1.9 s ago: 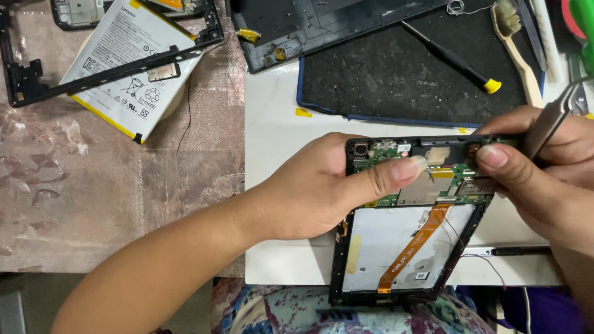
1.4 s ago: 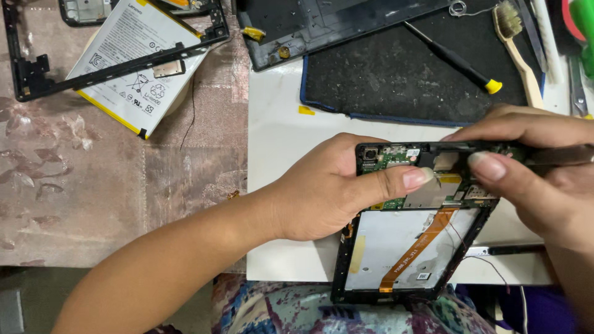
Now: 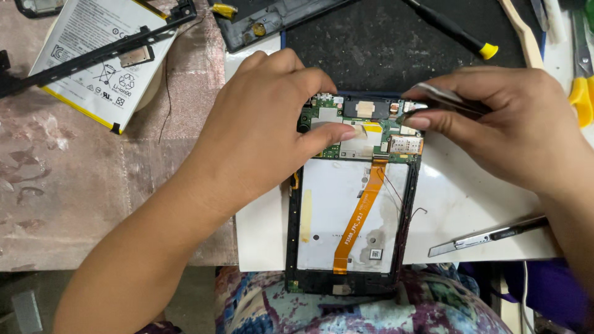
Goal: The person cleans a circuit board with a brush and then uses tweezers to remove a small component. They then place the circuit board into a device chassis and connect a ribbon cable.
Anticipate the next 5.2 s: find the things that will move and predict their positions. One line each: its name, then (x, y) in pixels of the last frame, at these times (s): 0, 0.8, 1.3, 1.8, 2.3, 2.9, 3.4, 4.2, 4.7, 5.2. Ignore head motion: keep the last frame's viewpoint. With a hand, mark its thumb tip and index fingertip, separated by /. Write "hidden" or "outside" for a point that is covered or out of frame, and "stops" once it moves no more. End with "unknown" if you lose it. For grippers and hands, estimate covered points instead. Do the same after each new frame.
curved metal tweezers: (453, 98) (485, 100) hidden hidden hidden (474, 111) (473, 126) (428, 150) (418, 160) (415, 158)
left hand: (347, 136)/(325, 94) (321, 133)/(335, 106) (320, 139)/(334, 132) (338, 145)/(357, 137) (404, 138)/(432, 119) (356, 181)/(362, 102) (356, 172)/(361, 104) (354, 166)/(360, 105) stops
right hand: (419, 123)/(422, 95) (494, 114)/(483, 89) (486, 173)/(477, 146) (515, 181)/(512, 153) (519, 156)/(517, 126) (475, 126)/(471, 99) (471, 143)/(471, 120) (435, 168)/(437, 151) (422, 179)/(429, 160) (417, 177)/(426, 160)

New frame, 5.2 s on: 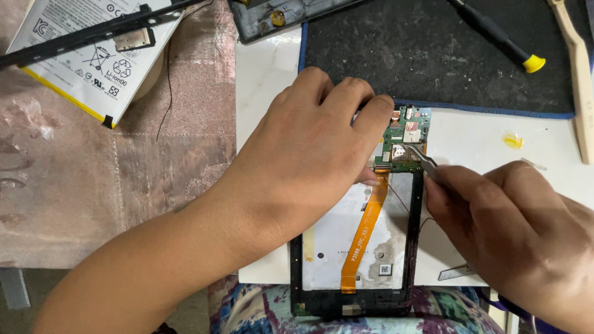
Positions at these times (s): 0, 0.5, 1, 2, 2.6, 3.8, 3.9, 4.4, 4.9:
curved metal tweezers: (436, 171) (446, 171) (438, 163) (431, 161) (433, 162) (429, 161) (427, 160) (427, 168) (547, 108)
left hand: (366, 169)/(381, 107) (367, 172)/(379, 108) (359, 165)/(375, 111) (359, 169)/(371, 111) (364, 179)/(374, 110) (354, 175)/(362, 109) (349, 173)/(360, 108) (354, 181)/(358, 117) (363, 179)/(363, 122)
right hand: (436, 192)/(450, 174) (442, 184)/(451, 160) (442, 181)/(443, 158) (453, 190)/(434, 164) (442, 191)/(440, 162) (438, 185)/(437, 163) (440, 186)/(438, 163) (449, 199)/(442, 172) (528, 120)/(534, 84)

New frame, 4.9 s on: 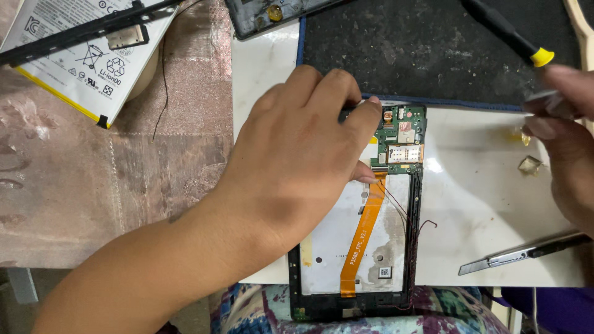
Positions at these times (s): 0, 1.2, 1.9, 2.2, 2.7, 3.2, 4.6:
opened tablet chassis with circuit board and orange ribbon cable: (357, 211) (340, 223) (422, 203) (417, 204) (416, 202) (432, 202) (422, 243)
curved metal tweezers: (557, 102) (548, 234) (483, 102) (473, 114) (471, 145) (470, 131) (440, 195)
silver and black utility knife: (529, 252) (502, 234) (510, 182) stops
left hand: (369, 176)/(369, 117) (357, 148)/(338, 105) (390, 151)/(365, 129) (383, 166)/(377, 166) (380, 161)/(356, 162) (394, 191)/(385, 135) (387, 225)/(383, 183)
right hand: (538, 115)/(544, 77) (526, 244)/(520, 218) (455, 124)/(446, 103) (447, 138)/(435, 123) (425, 179)/(428, 125) (421, 166)/(418, 115) (407, 228)/(406, 175)

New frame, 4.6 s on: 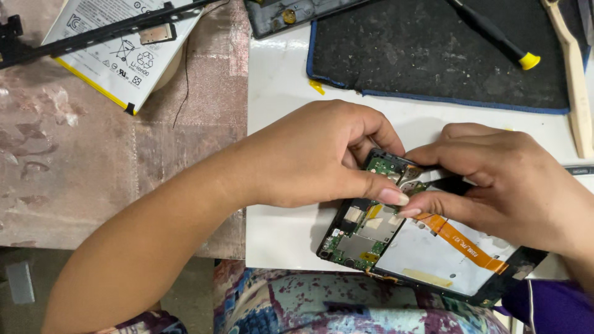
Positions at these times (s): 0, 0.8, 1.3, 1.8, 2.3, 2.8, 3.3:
curved metal tweezers: (445, 184) (460, 171) (430, 176) (407, 184) (431, 174) (434, 162) (413, 165)
left hand: (397, 202)/(392, 169) (374, 176)/(373, 159) (341, 188)/(337, 187) (353, 182)/(346, 180) (355, 184)/(357, 179) (356, 183)/(356, 177) (355, 181)/(352, 176)
right hand: (415, 215)/(414, 166) (449, 206)/(421, 186) (437, 211)/(407, 189) (426, 215)/(411, 197) (430, 191)/(418, 191) (434, 192)/(405, 175) (416, 185)/(399, 167)

